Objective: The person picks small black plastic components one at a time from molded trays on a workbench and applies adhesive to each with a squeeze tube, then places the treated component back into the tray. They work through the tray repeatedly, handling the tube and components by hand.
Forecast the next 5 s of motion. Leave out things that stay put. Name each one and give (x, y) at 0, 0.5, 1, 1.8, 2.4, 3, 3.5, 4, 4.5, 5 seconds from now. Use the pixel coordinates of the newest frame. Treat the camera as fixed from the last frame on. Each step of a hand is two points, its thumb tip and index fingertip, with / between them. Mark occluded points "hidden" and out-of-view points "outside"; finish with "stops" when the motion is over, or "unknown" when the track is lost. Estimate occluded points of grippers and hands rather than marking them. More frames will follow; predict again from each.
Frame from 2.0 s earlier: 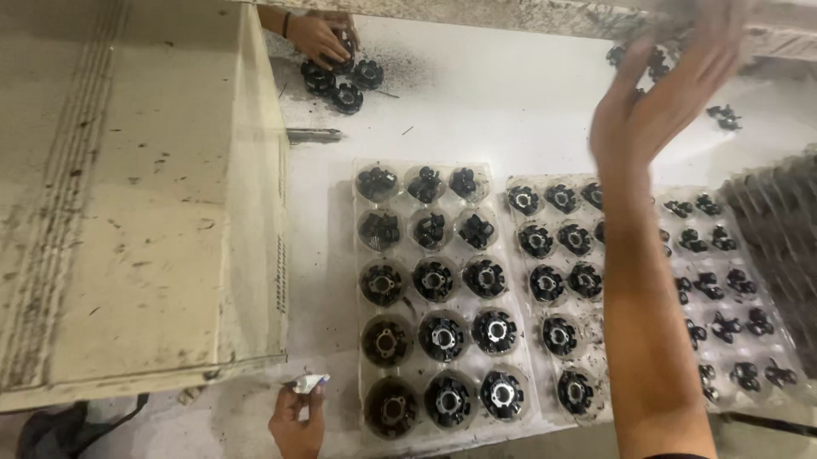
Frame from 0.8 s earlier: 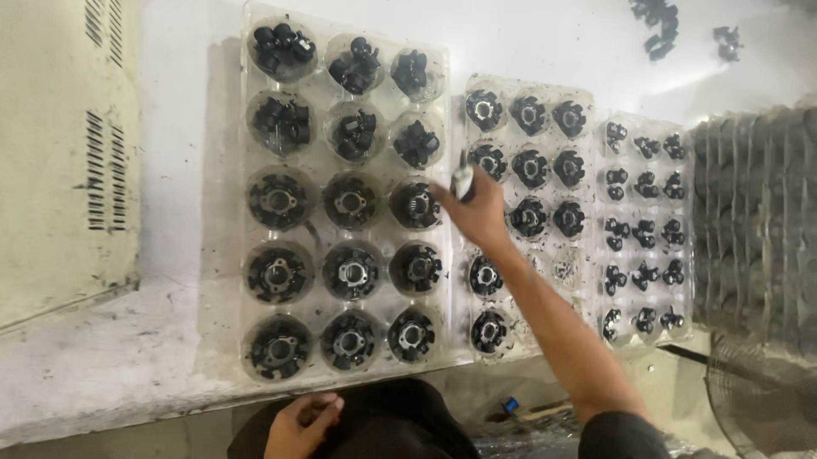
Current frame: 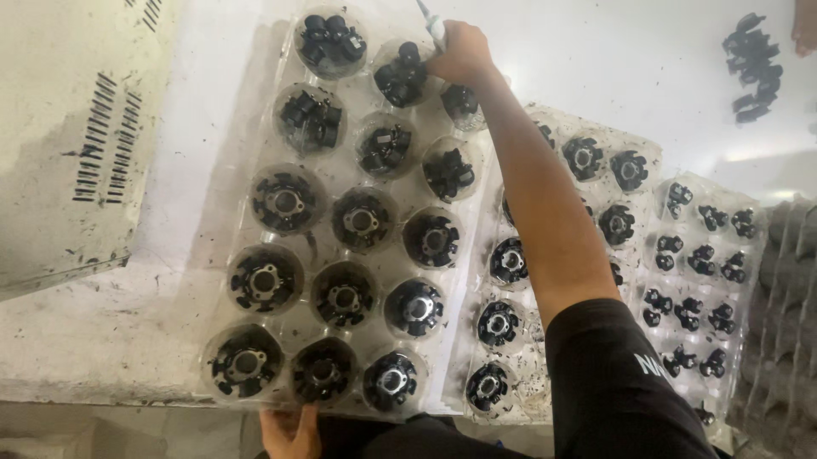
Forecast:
white and blue adhesive tube: (437, 32) (448, 97) (437, 175) (61, 390) outside outside outside outside outside hidden
clear molded tray of black parts: (361, 219) (324, 258) (252, 377) outside outside hidden hidden hidden outside outside
left hand: (312, 399)/(274, 377) (187, 423)/(167, 401) outside outside outside outside unknown
right hand: (419, 59)/(433, 41) (446, 124)/(455, 91) (433, 191)/(438, 172) (64, 395)/(45, 386) outside unknown

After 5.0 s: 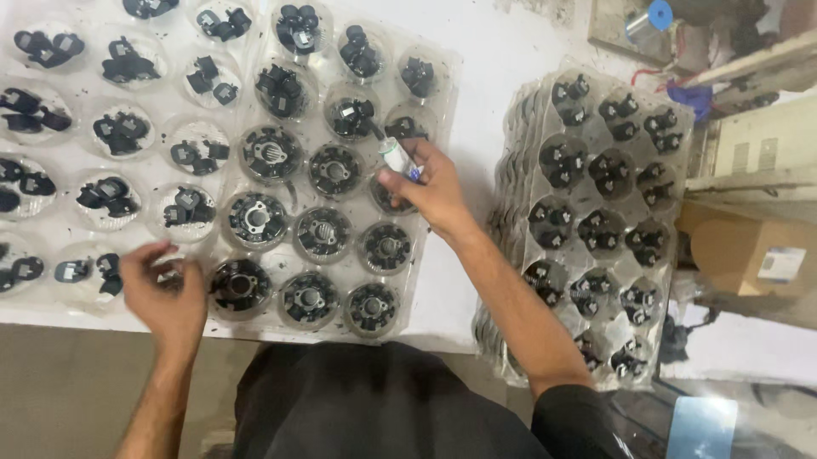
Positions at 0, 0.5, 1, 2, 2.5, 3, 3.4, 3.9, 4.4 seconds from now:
white and blue adhesive tube: (397, 157) (412, 236) (392, 264) (315, 330) (301, 324) (307, 323) (304, 318) (284, 297) (302, 299)
left hand: (193, 260)/(167, 249) (299, 95)/(301, 77) (308, 84)/(312, 84) (239, 265)/(232, 206) (232, 273)/(230, 208) (239, 274)/(241, 205) (234, 268)/(239, 197) (235, 255)/(250, 200) (229, 269)/(268, 228)
right hand: (384, 175)/(390, 147) (412, 248)/(420, 227) (398, 279)/(405, 263) (330, 345)/(357, 358) (320, 337)/(330, 352) (335, 338)/(332, 351) (333, 347)/(324, 345) (307, 317)/(308, 323) (322, 310)/(330, 324)

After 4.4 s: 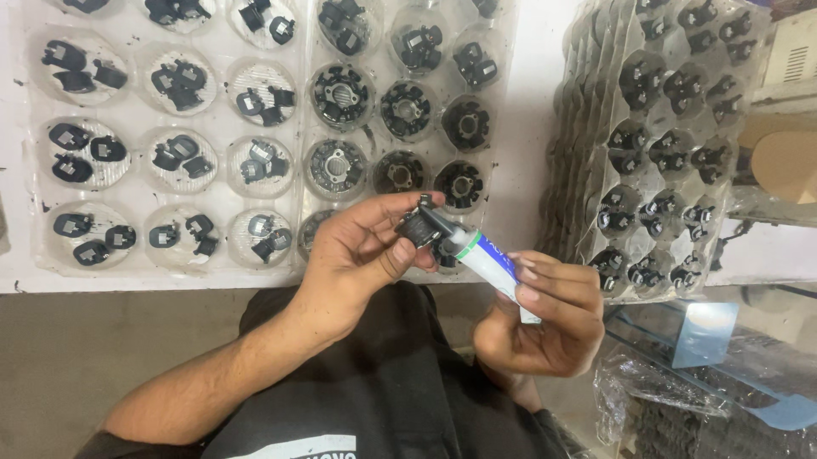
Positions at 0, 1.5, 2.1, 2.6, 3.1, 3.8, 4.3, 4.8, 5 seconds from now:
white and blue adhesive tube: (490, 265) (518, 208) (503, 200) (507, 227) (501, 280) (498, 284) (488, 274) (506, 269) (499, 257)
small black plastic component: (420, 226) (358, 38) hidden hidden hidden hidden hidden hidden hidden
small black plastic component: hidden hidden hidden (387, 130) (410, 201) (414, 212) (416, 205) (429, 219) (431, 218)
left hand: (413, 245)/(429, 200) (359, 52)/(359, 28) (345, 13)/outside (401, 157)/(393, 99) (406, 223)/(415, 165) (410, 237)/(421, 176) (417, 233)/(424, 174) (418, 235)/(433, 191) (418, 234)/(434, 193)
right hand: (511, 273)/(531, 286) (542, 220)/(554, 211) (520, 212)/(523, 196) (519, 240)/(547, 238) (515, 284)/(541, 303) (515, 286)/(536, 306) (505, 280)/(529, 297) (526, 275)/(548, 290) (518, 266)/(538, 282)

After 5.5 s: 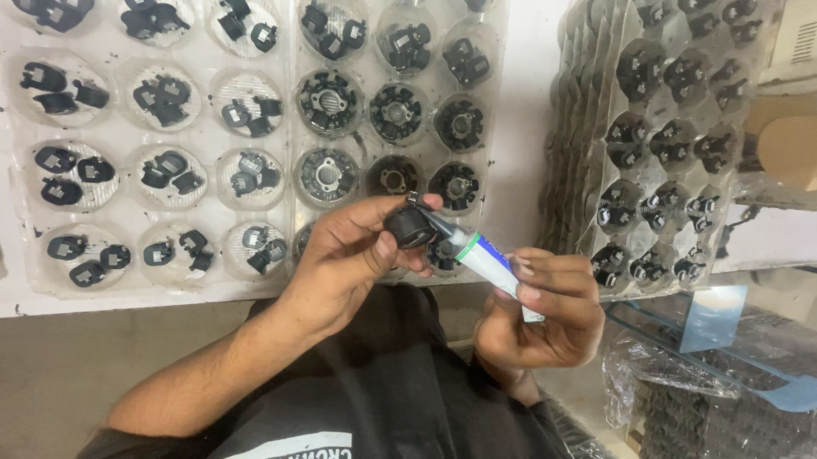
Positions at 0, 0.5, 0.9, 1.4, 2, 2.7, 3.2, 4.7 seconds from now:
white and blue adhesive tube: (489, 265) (545, 239) (533, 236) (527, 227) (525, 222) (490, 304) (488, 312) (496, 289)
small black plastic component: (410, 226) (320, 6) hidden hidden hidden hidden hidden hidden
small black plastic component: hidden hidden hidden hidden (315, 62) (397, 236) (411, 245) (419, 234)
left hand: (391, 236)/(421, 200) (332, 19)/outside (352, 9)/(314, 12) (306, 35)/(316, 9) (322, 88)/(307, 47) (404, 255)/(404, 198) (408, 265)/(414, 210) (411, 254)/(424, 206)
right hand: (510, 270)/(531, 285) (561, 256)/(590, 266) (547, 249)/(571, 260) (541, 241)/(566, 251) (541, 236)/(554, 215) (497, 306)/(531, 328) (499, 311)/(528, 335) (498, 297)/(530, 315)

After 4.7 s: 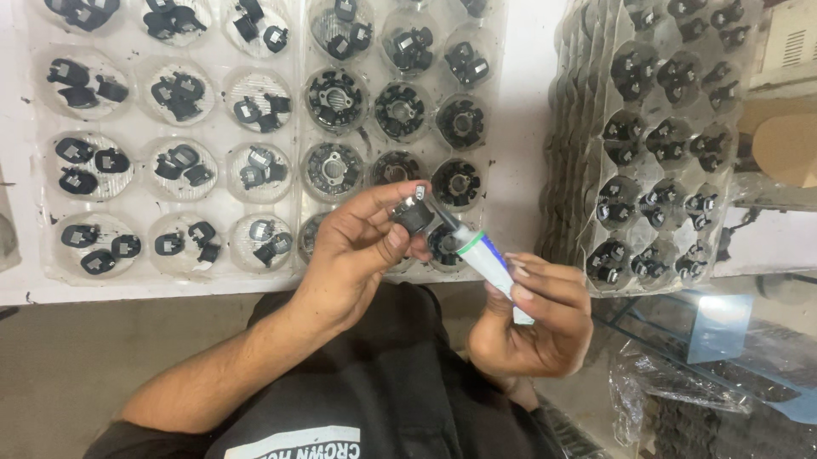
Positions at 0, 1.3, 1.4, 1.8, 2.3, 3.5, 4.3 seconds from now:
white and blue adhesive tube: (488, 264) (521, 247) (539, 248) (534, 249) (546, 250) (641, 254) (676, 293)
small black plastic component: (414, 214) (385, 145) (342, 63) (317, 23) hidden hidden hidden
small black plastic component: hidden hidden hidden hidden hidden (554, 215) (613, 262)
left hand: (405, 232)/(418, 188) (376, 166)/(375, 124) (350, 93)/(333, 52) (322, 39)/(309, 14) (318, 29)/(318, 11) (554, 233)/(555, 189) (599, 277)/(627, 235)
right hand: (490, 272)/(522, 288) (528, 253)/(560, 269) (547, 257)/(580, 276) (543, 262)/(574, 280) (554, 262)/(584, 277) (647, 261)/(679, 255) (678, 293)/(715, 305)

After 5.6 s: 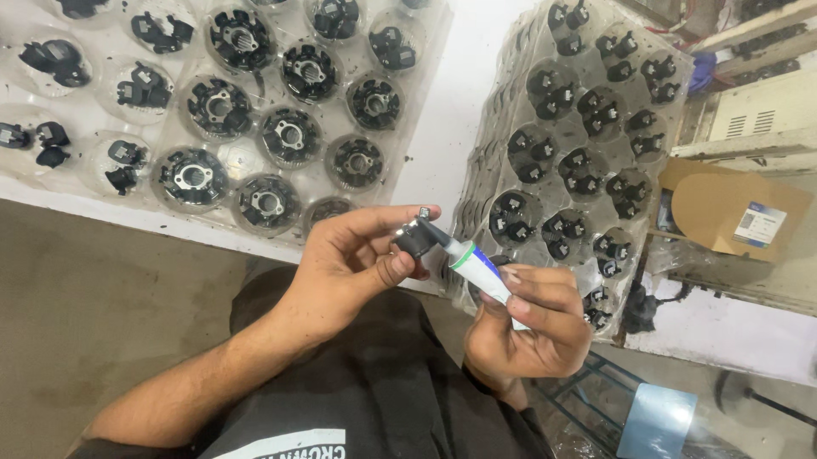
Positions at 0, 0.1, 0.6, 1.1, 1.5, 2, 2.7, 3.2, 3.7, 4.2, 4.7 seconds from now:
white and blue adhesive tube: (481, 273) (483, 273) (478, 262) (506, 238) (485, 228) (477, 218) (471, 215) (426, 231) (402, 225) (347, 183) (258, 202)
small black plastic component: (415, 237) (413, 235) (410, 224) (302, 53) hidden hidden hidden hidden hidden hidden hidden
small black plastic component: hidden hidden hidden hidden hidden hidden hidden hidden outside (238, 79) (171, 126)
left hand: (408, 257)/(425, 214) (407, 255)/(425, 212) (398, 236)/(420, 203) (310, 70)/(295, 37) (268, 1)/outside (276, 4)/outside outside unknown
right hand: (489, 276)/(522, 299) (490, 276)/(522, 298) (483, 266)/(517, 289) (510, 246)/(545, 263) (492, 237)/(521, 245) (481, 227)/(509, 232) (473, 225)/(499, 231) (431, 243)/(453, 247) (414, 235)/(426, 228) (355, 195)/(378, 194) (266, 214)/(285, 230)

